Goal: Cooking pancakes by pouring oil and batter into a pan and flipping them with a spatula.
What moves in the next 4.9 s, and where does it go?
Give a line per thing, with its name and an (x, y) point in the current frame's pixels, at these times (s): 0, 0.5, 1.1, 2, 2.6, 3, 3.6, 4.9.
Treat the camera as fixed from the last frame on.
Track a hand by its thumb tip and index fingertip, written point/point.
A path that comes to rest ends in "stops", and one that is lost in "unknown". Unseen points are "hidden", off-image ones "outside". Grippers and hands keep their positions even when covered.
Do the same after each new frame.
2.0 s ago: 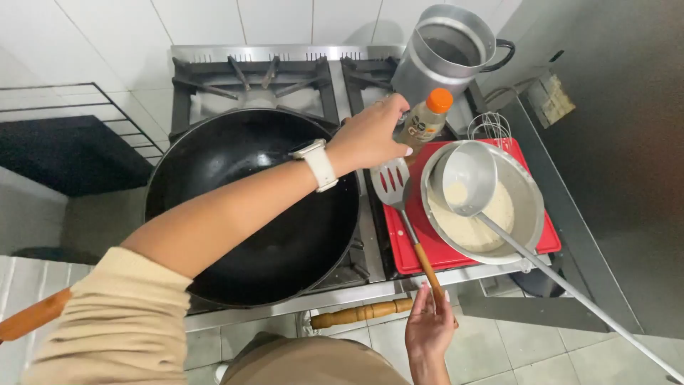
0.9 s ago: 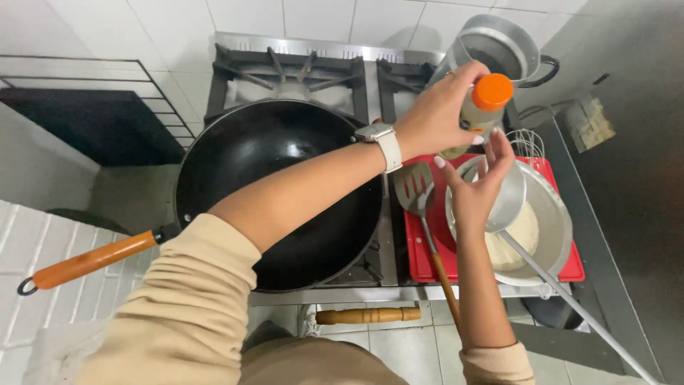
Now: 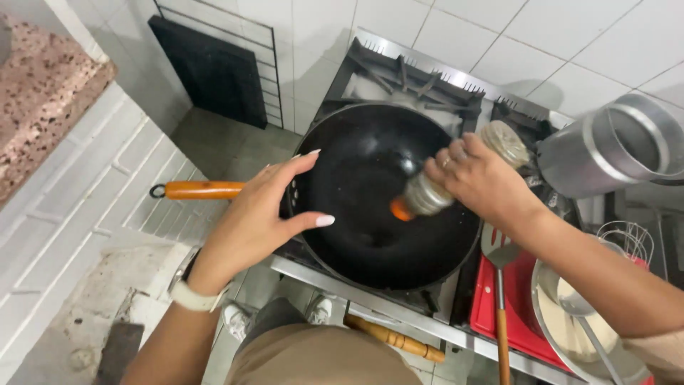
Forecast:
oil bottle with orange cap: (454, 174) (467, 156) (481, 186) (624, 216) (580, 212) (575, 215) stops
long metal ladle: (577, 291) (577, 291) (577, 291) (577, 291) (577, 291) (577, 291) (589, 281) (613, 303)
left hand: (327, 219)/(317, 155) (334, 213)/(333, 158) (386, 207)/(389, 166) (631, 244)/(639, 193) (591, 234)/(574, 198) (593, 271)/(614, 238) (530, 351)/(540, 345) (543, 346)/(524, 309)
right hand: (458, 170)/(436, 159) (477, 165)/(449, 134) (515, 208)/(501, 168) (599, 278)/(683, 270) (613, 332)/(666, 333) outside outside outside

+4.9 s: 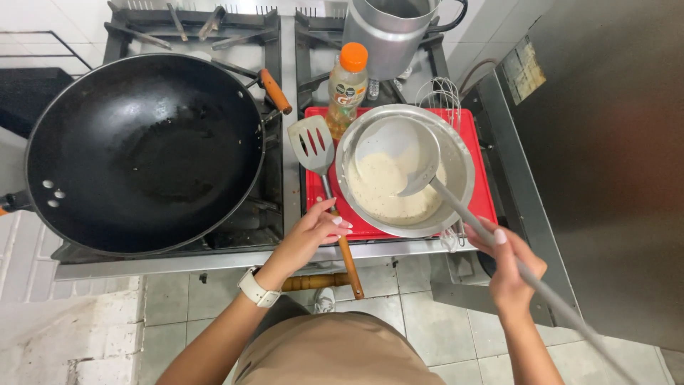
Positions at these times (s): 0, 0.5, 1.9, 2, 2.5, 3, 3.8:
long metal ladle: (398, 156) (390, 158) (393, 164) (400, 163) (410, 163) (391, 167) (378, 165)
left hand: (340, 224)/(338, 199) (328, 217)/(331, 198) (336, 222)/(343, 201) (333, 223)/(341, 202) (309, 231)/(325, 211) (290, 229)/(312, 213) (240, 235)/(267, 215)
right hand: (500, 231)/(481, 222) (511, 220)/(493, 221) (532, 222)/(518, 224) (552, 222)/(538, 225) (586, 202)/(574, 220) (581, 185)/(567, 209) (546, 212)/(537, 224)

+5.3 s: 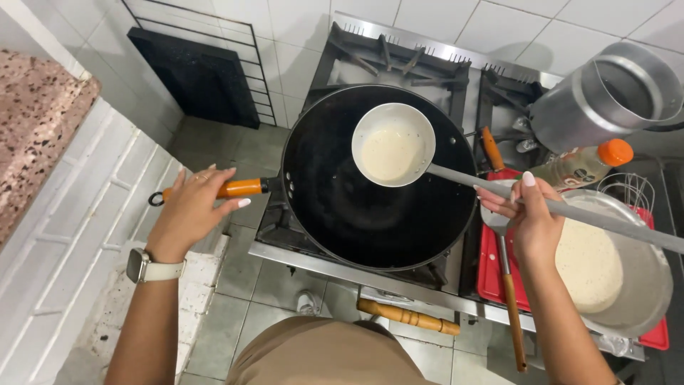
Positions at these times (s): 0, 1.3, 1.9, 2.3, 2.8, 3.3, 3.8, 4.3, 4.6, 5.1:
long metal ladle: (393, 145) (359, 150) (368, 137) (375, 130) (442, 161) (661, 247) (609, 239) (582, 212) stops
black wok with orange handles: (379, 178) (379, 178) (379, 178) (379, 178) (379, 178) (379, 178) (379, 178) (379, 176) (378, 182) (391, 191)
left hand: (244, 202)/(234, 171) (239, 199)/(240, 178) (240, 198)/(239, 176) (249, 200)/(241, 179) (249, 198)/(241, 179) (254, 196)/(245, 181) (254, 196)/(250, 189) (255, 196)/(238, 197) (251, 201)/(241, 199) (254, 203)/(231, 211)
right hand: (528, 175)/(516, 202) (457, 220)/(442, 225) (447, 238)/(449, 233) (434, 232)/(442, 232) (600, 271)/(589, 282) outside (665, 360)/(642, 369) (602, 286)/(604, 294) (492, 139)/(497, 149) (517, 129)/(510, 148)

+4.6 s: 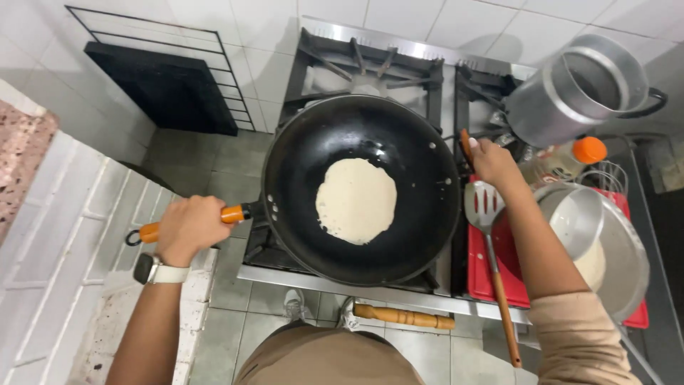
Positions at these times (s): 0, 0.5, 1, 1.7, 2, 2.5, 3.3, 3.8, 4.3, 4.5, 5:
black wok with orange handles: (361, 190) (375, 199) (370, 159) (342, 197) (332, 203) (361, 224) (421, 181) (403, 152) (358, 145) (343, 148) (331, 190)
left hand: (233, 226)/(222, 224) (236, 229)/(213, 240) (223, 214)/(215, 221) (169, 211)/(139, 230) (139, 222)/(89, 232) (170, 231)/(140, 244) (273, 241)/(245, 236) (253, 211)/(241, 204) (186, 172)/(162, 174) (173, 165)/(127, 156) (154, 166)/(101, 169)
right hand: (469, 139)/(475, 146) (492, 129)/(488, 147) (506, 109)/(498, 121) (464, 143)/(461, 165) (454, 150)/(454, 174) (483, 157)/(489, 179) (573, 99)/(560, 122) (556, 122)/(544, 125) (505, 136)/(494, 139) (482, 144)/(471, 151) (466, 164)/(461, 182)

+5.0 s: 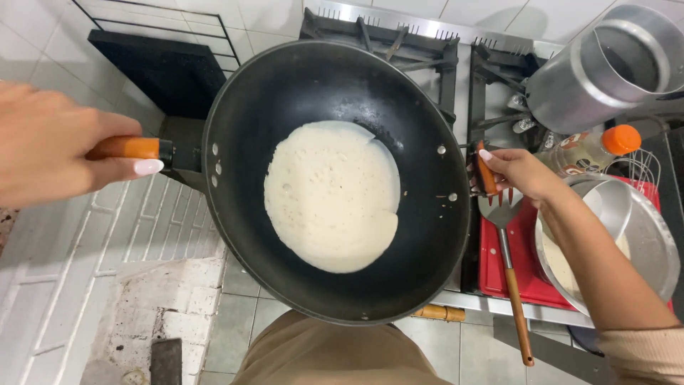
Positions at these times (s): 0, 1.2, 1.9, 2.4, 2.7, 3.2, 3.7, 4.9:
black wok with orange handles: (337, 182) (422, 212) (436, 160) (399, 137) (367, 138) (356, 195) (399, 230) (453, 168)
left hand: (149, 162)/(94, 168) (244, 226)/(207, 225) (271, 212)/(254, 209) (239, 193)/(216, 186) (186, 165)/(155, 172) (188, 135)/(131, 167) (220, 224)/(173, 210) (291, 234)/(258, 229)
right hand: (482, 151)/(477, 170) (643, 93)/(597, 139) (657, 90)/(610, 106) (593, 105)/(571, 110) (542, 128)/(521, 129) (514, 175)/(500, 172) (570, 177)/(555, 182) (664, 70)/(640, 74)

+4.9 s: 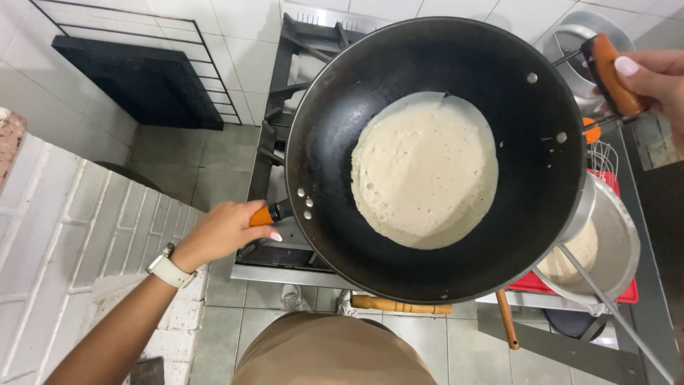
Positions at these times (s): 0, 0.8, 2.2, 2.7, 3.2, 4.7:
black wok with orange handles: (436, 160) (391, 213) (297, 185) (289, 171) (318, 134) (393, 119)
left hand: (281, 233)/(247, 229) (199, 251)/(156, 224) (50, 149)/(33, 74) unknown
right hand: (615, 65)/(595, 70) (532, 126)/(530, 148) (448, 184)/(437, 188) (435, 181)/(434, 178) (476, 163)/(471, 164) (588, 122)/(577, 111)

